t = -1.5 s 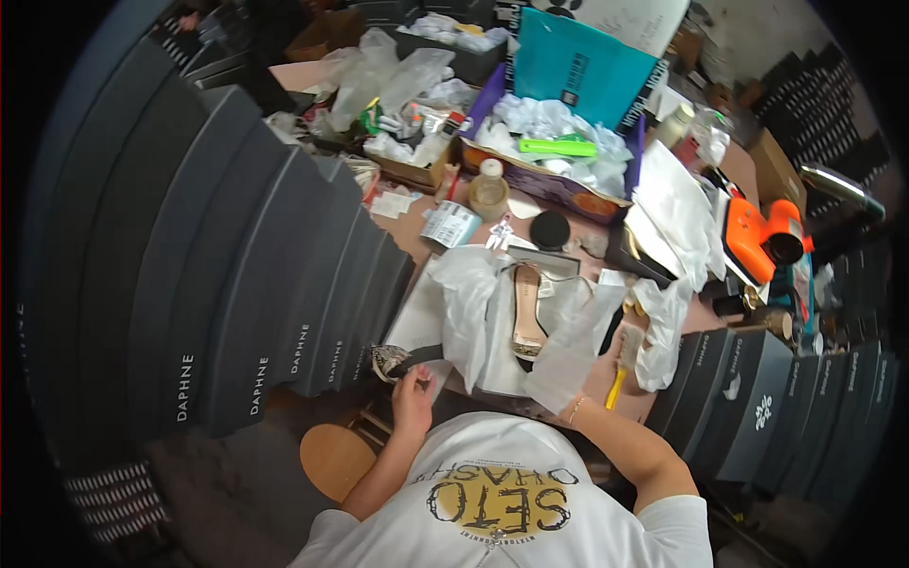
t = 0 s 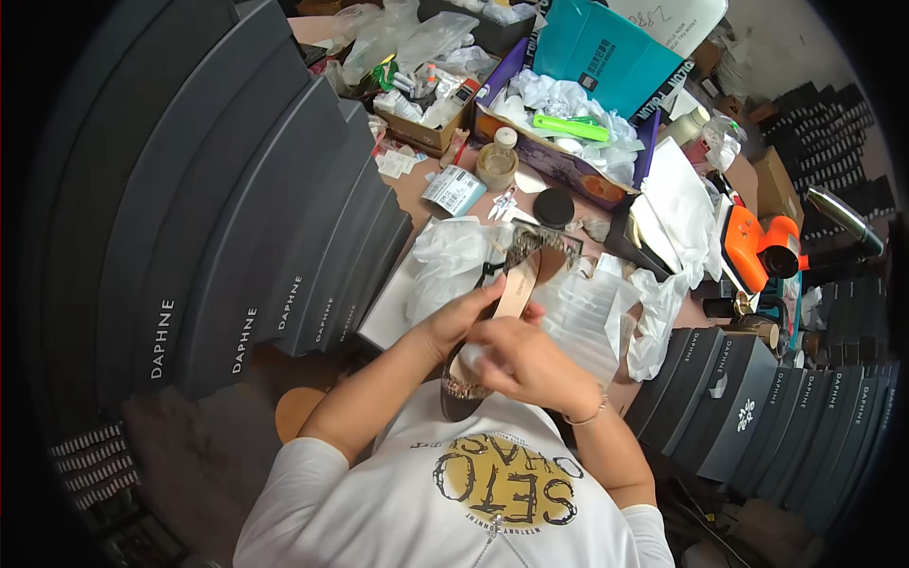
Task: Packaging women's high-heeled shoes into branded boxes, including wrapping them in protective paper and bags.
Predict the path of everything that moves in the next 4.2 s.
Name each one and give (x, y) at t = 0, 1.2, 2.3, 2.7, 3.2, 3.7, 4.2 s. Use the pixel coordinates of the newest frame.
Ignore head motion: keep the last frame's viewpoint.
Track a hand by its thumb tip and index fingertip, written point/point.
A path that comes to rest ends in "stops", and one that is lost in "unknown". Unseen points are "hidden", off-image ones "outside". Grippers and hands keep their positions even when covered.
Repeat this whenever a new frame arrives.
embellished high-heeled sandal: (500, 315) (471, 304) (453, 350) (548, 343) (556, 377) (517, 365) (583, 365)
left hand: (495, 271)/(533, 295) (446, 275)/(489, 276) (455, 374)/(469, 366) (517, 382)/(522, 346) (540, 397)/(526, 350) (525, 381)/(525, 369) (563, 384)/(567, 364)
right hand: (497, 356)/(479, 333) (499, 361)/(492, 368) (534, 332)/(514, 327) (541, 410)/(525, 357) (584, 441)/(525, 414) (513, 419)/(517, 384) (559, 420)/(579, 379)

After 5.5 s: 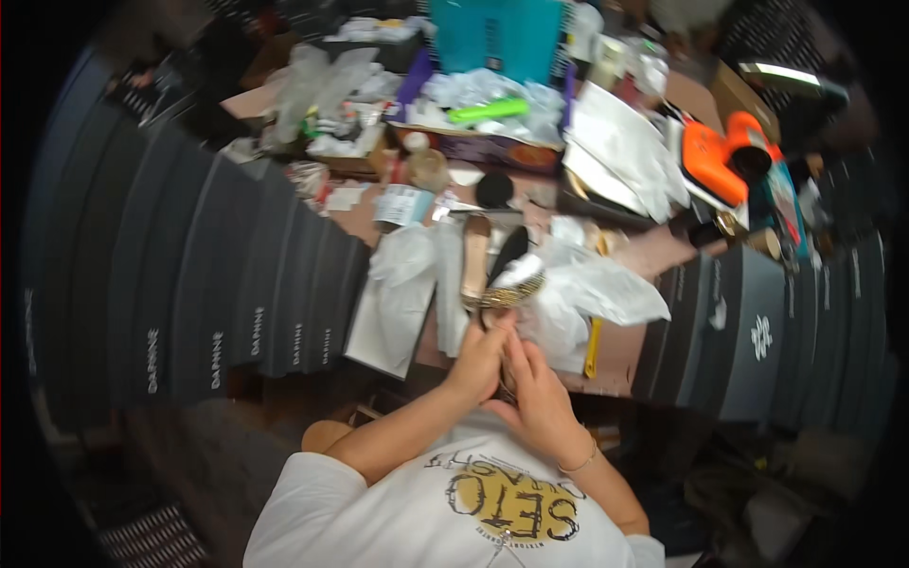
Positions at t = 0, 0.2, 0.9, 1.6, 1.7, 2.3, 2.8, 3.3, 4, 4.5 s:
embellished high-heeled sandal: (506, 305) (533, 325) (512, 381) (527, 389) (521, 387) (522, 393) (517, 330) (558, 305) (591, 334) (591, 356)
embellished high-heeled sandal: (474, 258) (474, 258) (474, 258) (474, 258) (474, 258) (474, 258) (474, 258) (474, 258) (474, 258) (481, 280)
white translucent shoe bag: (596, 291) (596, 291) (361, 309) (489, 274) (501, 269) (505, 280) (523, 327) (564, 320) (606, 326) (593, 349)
left hand: (512, 316)/(516, 297) (512, 332)/(514, 298) (357, 206)/(359, 206) (436, 323)/(438, 314) (446, 305)/(452, 294) (500, 360)/(516, 342) (502, 463)/(520, 457) (494, 380)/(498, 333) (557, 373)/(555, 315) (492, 266)/(502, 227)
right hand: (496, 400)/(522, 334) (531, 395)/(542, 325) (585, 480)/(538, 384) (536, 394)/(526, 345) (542, 407)/(523, 361) (550, 407)/(512, 364) (505, 348)/(507, 316) (483, 340)/(498, 300) (604, 332)/(599, 309) (574, 371)/(578, 351)

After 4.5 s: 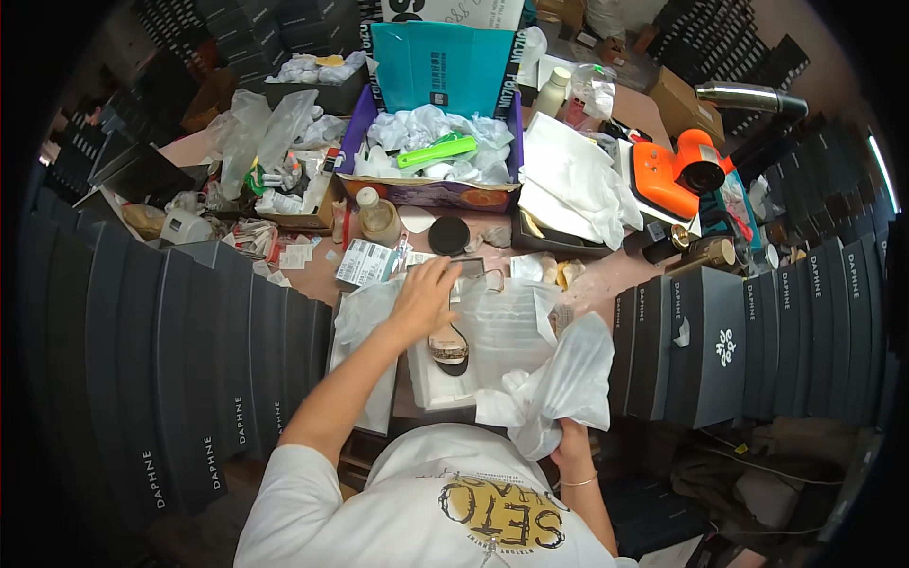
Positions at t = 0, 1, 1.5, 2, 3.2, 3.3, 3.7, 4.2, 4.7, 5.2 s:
embellished high-heeled sandal: (565, 390) (449, 330) (447, 342) (447, 342) hidden hidden hidden hidden hidden hidden
embellished high-heeled sandal: (447, 334) (333, 240) (558, 325) (588, 333) (591, 351) (594, 350) (481, 314) (492, 358) (505, 335) (520, 356)
white translucent shoe bag: (565, 383) (443, 323) (447, 339) (447, 339) hidden hidden hidden hidden hidden hidden
white translucent shoe bag: (362, 315) (362, 315) (362, 315) (362, 315) (362, 315) (362, 315) (362, 315) (360, 341) (424, 293) (432, 306)
white wrapping paper sheet: (507, 327) (507, 327) (507, 327) (438, 337) (455, 320) (449, 334) stops
left hand: (455, 317)/(461, 278) (309, 302)/(310, 278) (485, 402)/(484, 359) (388, 368)/(382, 360) (452, 352)/(454, 337) (438, 359)/(437, 347) (501, 349)/(505, 335) (417, 354)/(399, 319) (410, 360)/(417, 340) (446, 332)/(435, 311)
right hand: (551, 407)/(551, 385) (447, 356)/(454, 334) (525, 345)/(518, 326) (548, 353)/(556, 335) (560, 407)/(571, 392) (569, 398)/(580, 390) (494, 427)/(511, 383) (498, 427)/(494, 362) (521, 413)/(509, 339) (543, 415)/(518, 362)

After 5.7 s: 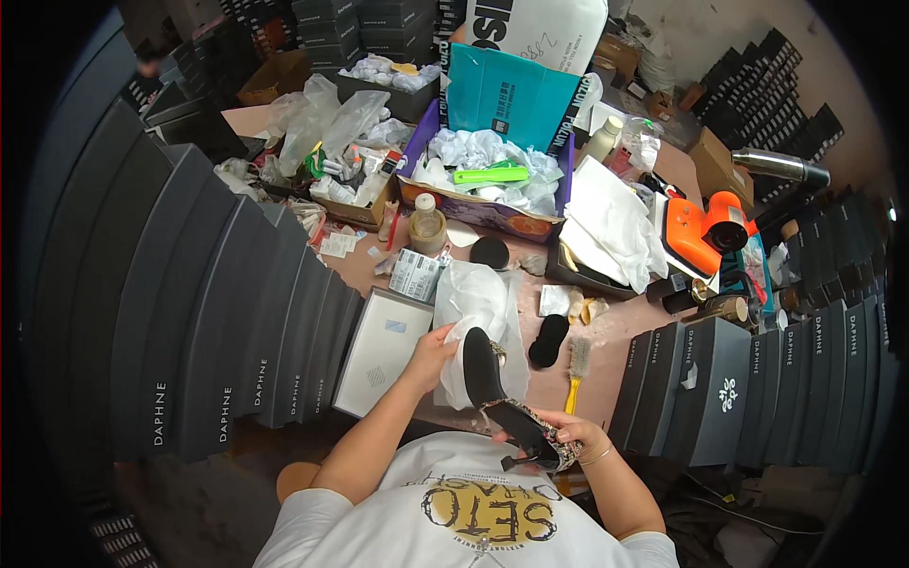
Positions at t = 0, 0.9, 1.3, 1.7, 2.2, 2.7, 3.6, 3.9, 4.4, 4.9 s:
embellished high-heeled sandal: (507, 402) (478, 389) (491, 393) (509, 393) (498, 350) (327, 368) (473, 336) (475, 332) (475, 332) hidden
white translucent shoe bag: (473, 312) (462, 320) (461, 316) (467, 319) (502, 342) (335, 369) (471, 329) (473, 333) (473, 333) hidden
gray shoebox lid: (384, 355) (384, 355) (384, 355) (384, 355) (384, 355) (384, 355) (384, 355) (384, 355) (376, 354) (486, 318)
left hand: (462, 338)/(467, 327) (420, 375)/(420, 359) (464, 348)/(465, 338) (486, 368)/(485, 360) (514, 474)/(526, 460) (351, 379)/(354, 358) (495, 350)/(470, 334) (441, 373)/(430, 345) (408, 392)/(402, 382) (441, 368)/(447, 364)
right hand: (563, 435)/(505, 416) (507, 374)/(469, 366) (538, 382)/(478, 381) (547, 381)/(492, 374) (521, 346)/(490, 327) (430, 426)/(419, 401) (506, 429)/(510, 408) (501, 374)/(528, 337) (454, 396)/(464, 367) (531, 374)/(512, 362)

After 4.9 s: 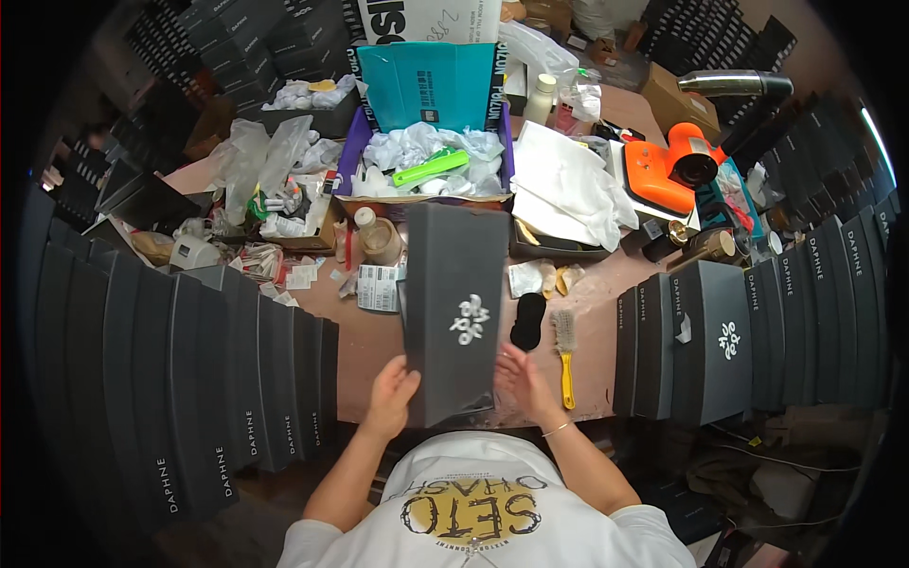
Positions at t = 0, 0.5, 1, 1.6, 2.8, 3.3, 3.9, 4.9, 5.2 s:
gray shoebox base: (447, 348) (443, 355) (698, 354) hidden (740, 360) stops
gray shoebox lid: (457, 315) (443, 346) (713, 345) hidden (758, 358) stops
gray shoebox base: hidden hidden hidden hidden (466, 377) (475, 389) (473, 372) (463, 347) (461, 350)
gray shoebox lid: hidden hidden hidden hidden (469, 368) (475, 370) (381, 350) (375, 364) (375, 364)
left hand: (419, 378)/(426, 371) (414, 381)/(414, 379) (566, 437)/(587, 386) (459, 466)/(448, 434) (420, 379)/(429, 374) (421, 360)/(429, 363) (356, 378)/(367, 377) (390, 362)/(411, 353) (408, 367)/(420, 357)
right hand: (517, 363)/(497, 352) (469, 371)/(479, 354) (741, 410)/(739, 367) unknown

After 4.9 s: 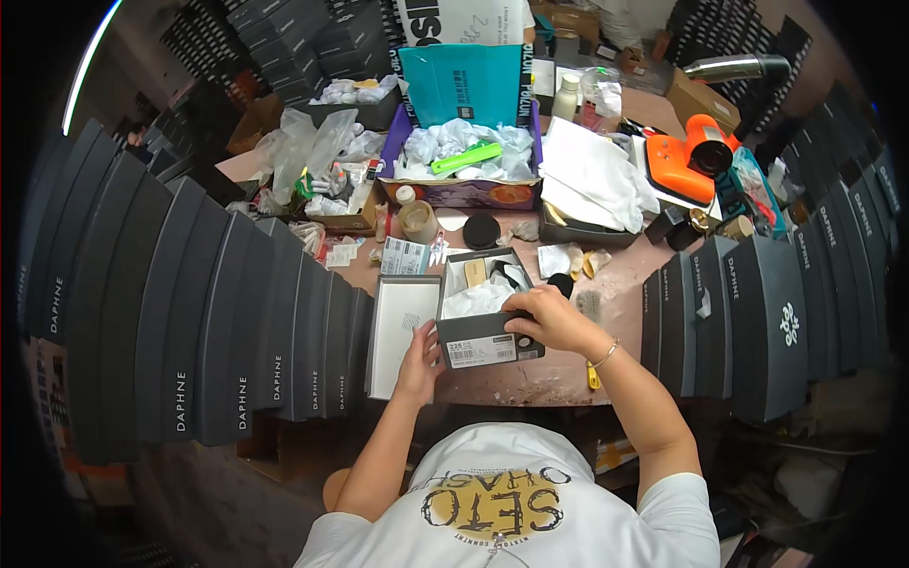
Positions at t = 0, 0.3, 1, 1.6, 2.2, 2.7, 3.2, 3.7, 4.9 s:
gray shoebox base: (487, 315) (485, 320) (489, 334) stops
black pointed mule: (476, 275) (476, 275) (481, 337) (476, 338) (429, 315) (401, 306) stops
black pointed mule: (508, 277) (508, 277) (508, 277) (508, 277) (509, 314) (534, 329) (487, 312) (500, 322) (486, 341)
crumpled white tissue wrap: (477, 301) (477, 301) (485, 371) (481, 361) (476, 350) (479, 326) (477, 354) (490, 278) (490, 278)
white toe stuffing wad: hidden hidden hidden hidden hidden (525, 310) (507, 307) (489, 304) (474, 324)
left hand: (417, 329)/(437, 326) (434, 334)/(446, 330) (491, 424)/(483, 408) (473, 352)/(466, 322) (436, 352)/(423, 315) (488, 386)/(489, 380) (488, 402)/(494, 394) (483, 339)/(488, 333) (490, 354)/(492, 344)
right hand: (509, 328)/(510, 313) (508, 367)/(509, 356) (481, 313)/(485, 307) (483, 350)/(498, 313) (494, 312)/(506, 272) (536, 316)/(548, 277) (490, 331)/(505, 294) (502, 305)/(502, 293) (492, 325)/(488, 313)

